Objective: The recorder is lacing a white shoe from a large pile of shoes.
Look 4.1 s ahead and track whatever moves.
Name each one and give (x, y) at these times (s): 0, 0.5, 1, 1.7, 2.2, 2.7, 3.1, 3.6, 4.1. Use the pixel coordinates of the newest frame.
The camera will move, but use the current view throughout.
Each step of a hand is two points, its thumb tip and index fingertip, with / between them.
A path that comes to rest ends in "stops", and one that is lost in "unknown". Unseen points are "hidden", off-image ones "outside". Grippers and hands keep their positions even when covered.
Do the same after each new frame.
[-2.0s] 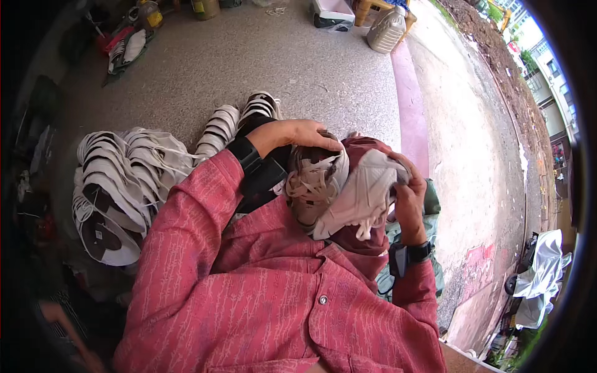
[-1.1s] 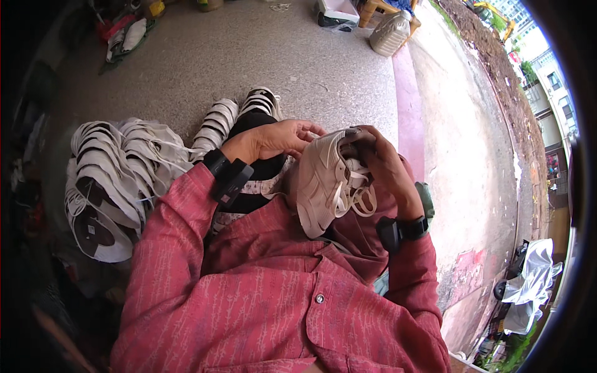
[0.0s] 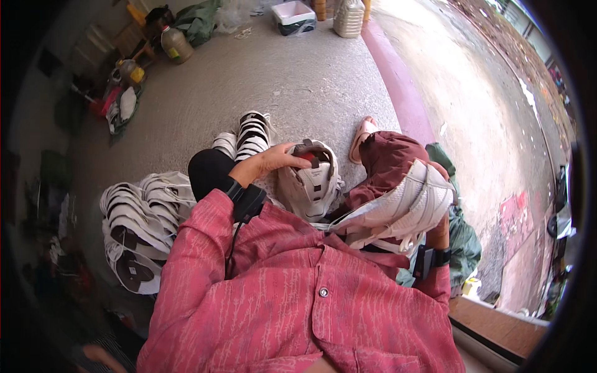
laced white shoe uppers: (401, 207) (395, 211) (388, 213) (386, 210) (383, 204) (380, 200) (316, 166) hidden hidden
white shoe upper with brown tongue loops: (309, 182) (309, 178) (306, 166) (245, 188) (75, 232) (105, 275) (175, 153) (290, 162) (309, 173)
floral cloth: (268, 188) (268, 188) (268, 188) (230, 191) (197, 193) (191, 197) stops
left hand: (309, 167)/(312, 155) (299, 152)/(302, 142) (285, 141)/(291, 128) (203, 169)/(215, 170) (86, 249)/(73, 229) (75, 266)/(84, 263) (121, 166)/(139, 148) (262, 129)/(276, 118) (316, 129)/(318, 129)
right hand: (433, 194)/(428, 181) (433, 189)/(425, 176) (420, 191)/(417, 178) (429, 195)/(419, 182) (419, 189)/(416, 176) (411, 179)/(407, 170) (325, 133)/(317, 121) (337, 127)/(319, 136) (324, 128)/(318, 119)

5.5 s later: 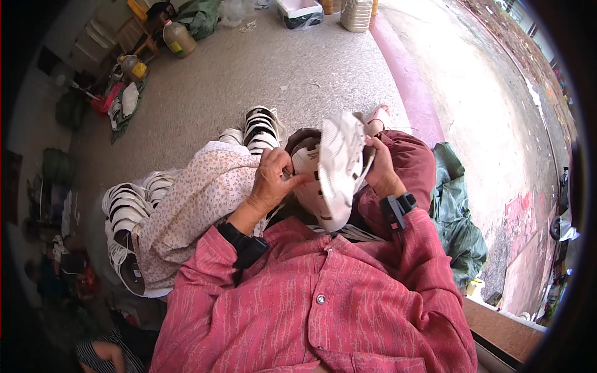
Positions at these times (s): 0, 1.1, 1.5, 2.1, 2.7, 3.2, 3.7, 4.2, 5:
white shoe upper with brown tongue loops: (331, 173) (322, 178) (319, 179) (322, 179) (318, 176) (320, 180) (321, 178) (334, 176) (334, 176)
white shoelace: hidden hidden hidden hidden hidden hidden hidden (369, 241) (415, 225)
left hand: (307, 179)/(289, 170) (314, 143)/(292, 124) (325, 147)/(297, 123) (322, 144)/(298, 121) (305, 130)/(305, 123) (297, 138)/(295, 129) (295, 134)/(292, 126) (343, 230)/(350, 220) (379, 243)/(400, 217)
right hand: (364, 140)/(355, 135) (331, 132)/(318, 117) (336, 135)/(326, 120) (337, 133)/(327, 119) (333, 126)/(323, 119) (329, 132)/(317, 122) (401, 213)/(399, 200) (382, 277)/(375, 267) (451, 215)/(439, 224)

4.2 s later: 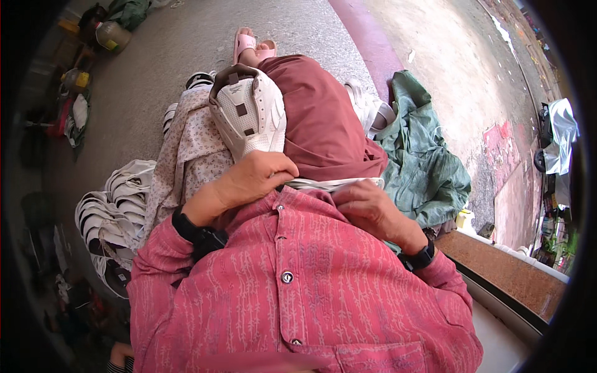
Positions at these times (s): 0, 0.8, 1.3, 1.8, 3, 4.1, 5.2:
white shoelace: (322, 184) (364, 155) (278, 99) (248, 111) (299, 69) (261, 146) (262, 153)
left hand: (288, 177)/(294, 164) (324, 185)/(345, 149) (86, 194)/(101, 210) (71, 219)/(72, 212) (232, 72)/(226, 70) (255, 132)/(254, 126) (248, 136)/(241, 123)
right hand: (348, 222)/(336, 213) (409, 137)/(396, 151) (470, 80)/(461, 76) (470, 80)/(458, 62) (248, 68)/(247, 64) (277, 124)/(274, 120) (272, 128)/(266, 121)

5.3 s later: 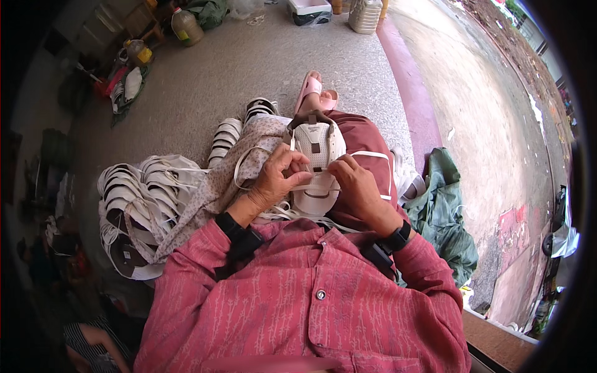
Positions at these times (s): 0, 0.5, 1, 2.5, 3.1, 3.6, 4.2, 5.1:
white shoelace: (317, 195) (316, 195) (287, 177) (318, 170) (330, 177) (327, 183) (330, 188) (332, 189)
left hand: (309, 176)/(306, 164) (308, 172)/(306, 166) (158, 163)/(163, 159) (279, 154)/(286, 149) (323, 165)/(323, 158) (322, 168)/(323, 162) (322, 169)/(325, 161) (328, 170)/(327, 164)
right hand: (334, 176)/(330, 169) (333, 175)/(327, 167) (348, 188)/(350, 188) (376, 157)/(375, 151) (338, 172)/(337, 174) (332, 174)/(330, 174) (331, 176)/(334, 159) (334, 179)/(339, 164)

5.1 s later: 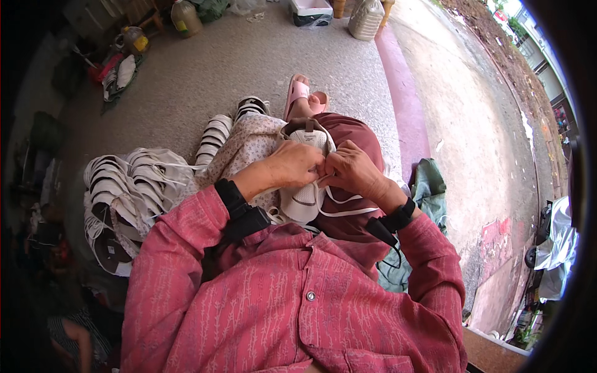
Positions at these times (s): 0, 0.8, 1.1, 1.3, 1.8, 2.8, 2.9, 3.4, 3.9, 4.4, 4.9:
white shoelace: (322, 196) (316, 174) (302, 187) (303, 182) (315, 186) (301, 189) (301, 189) (313, 193) (316, 193) (316, 193) (321, 181)
left hand: (319, 177)/(319, 170) (276, 140)/(284, 130) (280, 167)/(284, 163) (289, 180)/(290, 184) (294, 178)/(288, 182) (291, 182)/(299, 163) (292, 184)/(297, 165) (296, 184)/(297, 170) (296, 183)/(290, 173) (297, 184)/(286, 177) (306, 171)/(311, 150)
right hand: (325, 186)/(331, 171) (323, 177)/(325, 168) (314, 172)/(315, 163) (320, 166)/(320, 167) (357, 148)/(352, 151) (313, 169)/(308, 167) (313, 169)/(308, 167) (308, 177)/(307, 176) (309, 176)/(302, 175) (307, 178)/(303, 177) (346, 126)/(342, 126)

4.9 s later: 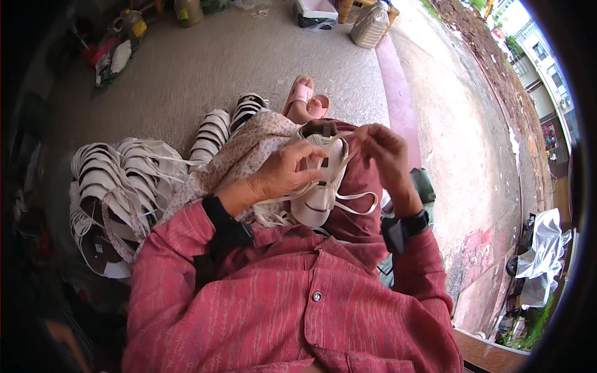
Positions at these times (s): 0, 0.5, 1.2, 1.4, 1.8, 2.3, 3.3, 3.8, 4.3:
white shoe upper with brown tongue loops: (317, 175) (319, 173) (316, 173) (315, 174) (315, 174) (293, 168) (315, 175) (320, 177) (320, 172)
white shoelace: (333, 186) (337, 188) (335, 191) (335, 191) (334, 193) (390, 91) (430, 121) (432, 143) (382, 179)
left hand: (318, 176)/(325, 155) (335, 157)/(339, 162) (328, 164)/(335, 172) (327, 169)/(330, 176) (322, 196)/(334, 160) (319, 203)/(323, 170) (301, 172)/(308, 175) (294, 187)/(306, 191) (337, 233)/(336, 235)
right hand: (362, 134)/(358, 134) (341, 141)/(338, 139) (332, 158)/(328, 156) (330, 160)/(327, 160) (346, 172)/(344, 176) (560, 172)/(558, 174) (557, 145)/(555, 149) unknown

